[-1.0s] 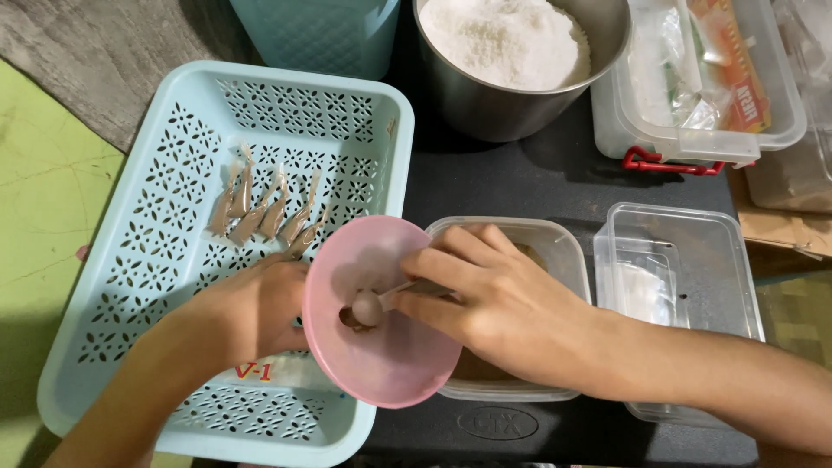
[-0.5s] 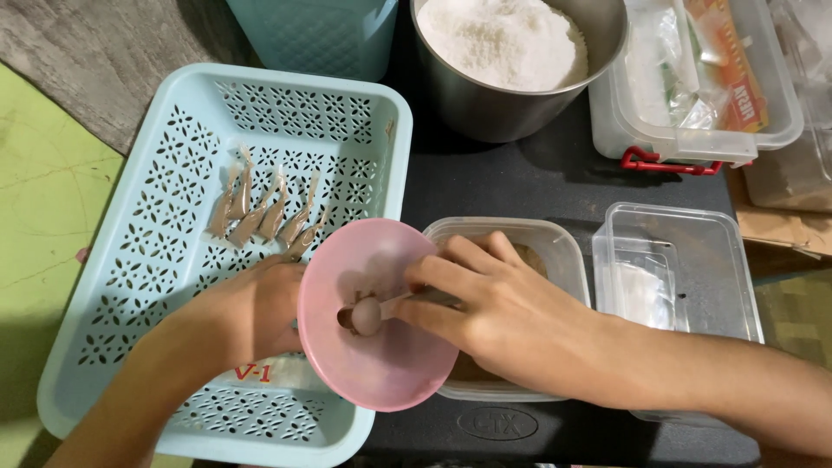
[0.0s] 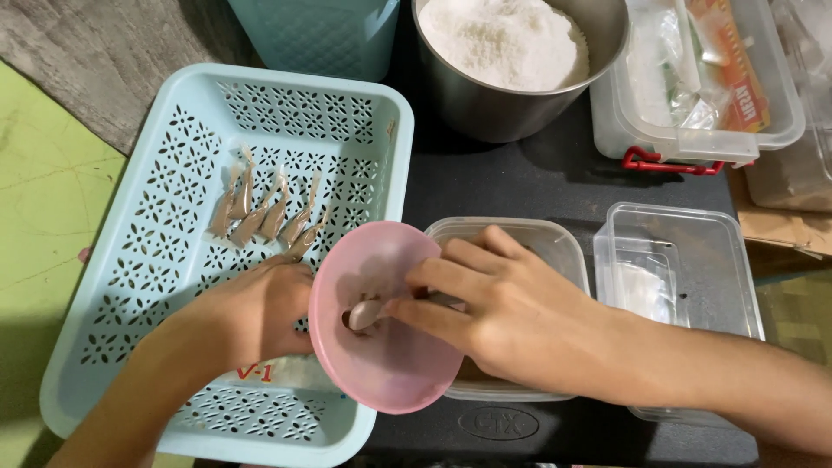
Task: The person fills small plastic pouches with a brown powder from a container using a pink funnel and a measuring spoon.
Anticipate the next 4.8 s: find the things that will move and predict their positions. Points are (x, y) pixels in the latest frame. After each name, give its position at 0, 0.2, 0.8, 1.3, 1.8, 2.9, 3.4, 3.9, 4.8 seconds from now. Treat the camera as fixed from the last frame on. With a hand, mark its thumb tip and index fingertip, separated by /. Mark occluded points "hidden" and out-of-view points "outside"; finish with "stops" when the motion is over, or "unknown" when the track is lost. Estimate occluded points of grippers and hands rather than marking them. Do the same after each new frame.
pink plastic funnel: (386, 317) (386, 319) (386, 313) (406, 316) (455, 168) (458, 169) (450, 156) (451, 154) (433, 142)
measuring spoon: (377, 311) (394, 317) (553, 250) (514, 299) (520, 305) (511, 276) stops
small plastic pouch: hidden hidden hidden hidden (410, 311) (476, 295) (474, 290) (473, 290) (482, 281)
left hand: (333, 348)/(315, 335) (333, 351)/(319, 327) (326, 348)/(318, 328) (324, 371)/(317, 376) (409, 302)/(424, 292) (478, 279)/(487, 240) (473, 274)/(472, 266) (472, 272)/(480, 257) (477, 264)/(475, 276)
right hand: (425, 309)/(389, 304) (438, 332)/(404, 328) (597, 257)/(575, 246) (530, 289)/(527, 283) (508, 290)/(489, 257) (519, 250)/(483, 207) (511, 276)/(503, 212) (581, 254)/(576, 193) (494, 248)/(468, 204)

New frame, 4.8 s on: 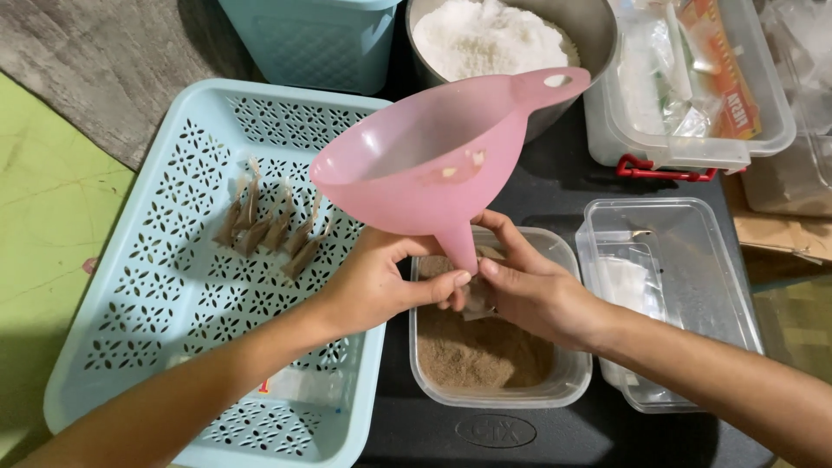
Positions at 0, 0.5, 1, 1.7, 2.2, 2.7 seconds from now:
pink plastic funnel: (429, 159) (422, 147) (456, 151) (454, 158) (445, 166) (490, 170)
small plastic pouch: (477, 296) (470, 283) (460, 284) (465, 290) stops
clear plastic tub of empty pouches: (668, 302) (668, 302) (668, 302) (674, 276) (664, 263) (664, 263)
left hand: (471, 280)/(470, 292) (461, 264)/(462, 237) (466, 274)/(468, 241) (466, 273)/(462, 272) (466, 276)/(462, 221) (469, 283)/(483, 257)
right hand: (489, 264)/(465, 219) (513, 232)/(467, 200) (510, 235)/(485, 176) (546, 284)/(558, 216) (517, 259)/(495, 217) (487, 300)/(474, 237)

